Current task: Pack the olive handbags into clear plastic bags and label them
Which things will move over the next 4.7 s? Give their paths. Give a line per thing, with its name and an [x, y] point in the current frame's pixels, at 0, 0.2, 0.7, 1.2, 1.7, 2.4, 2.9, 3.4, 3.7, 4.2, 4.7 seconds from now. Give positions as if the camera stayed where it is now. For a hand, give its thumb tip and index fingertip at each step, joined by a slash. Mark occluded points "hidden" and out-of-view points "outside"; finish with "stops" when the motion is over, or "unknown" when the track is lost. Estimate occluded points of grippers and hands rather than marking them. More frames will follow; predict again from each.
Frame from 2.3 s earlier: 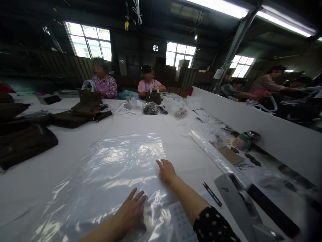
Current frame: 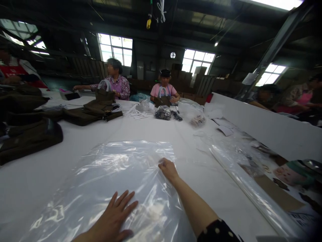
stack of clear plastic bags: [126, 188] [128, 186] [130, 183] [130, 186] [126, 187] [115, 191] [115, 180] [136, 180] [136, 180] [136, 180] [97, 209]
left hand: [135, 233]/[138, 203] [130, 221]/[138, 194] [133, 211]/[141, 183] [100, 196]/[106, 185] [98, 166]/[88, 172] unknown
right hand: [162, 165]/[159, 162] [163, 166]/[159, 164] [174, 156]/[174, 157] [177, 158]/[179, 158] [173, 158]/[176, 157] [163, 161]/[166, 163] [161, 163]/[164, 163] [165, 165]/[171, 159] [196, 170]/[198, 163] [156, 176]/[165, 163] [158, 177]/[165, 164]

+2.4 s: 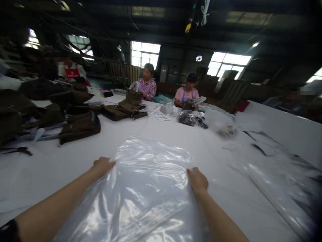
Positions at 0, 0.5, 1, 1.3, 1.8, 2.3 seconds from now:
stack of clear plastic bags: [146, 190] [152, 180] [178, 187] [178, 187] [178, 187] [140, 207]
right hand: [189, 169]/[192, 171] [186, 170]/[189, 171] [193, 174]/[199, 168] [231, 189]/[233, 181] [181, 183]/[191, 171] [183, 184]/[191, 172]

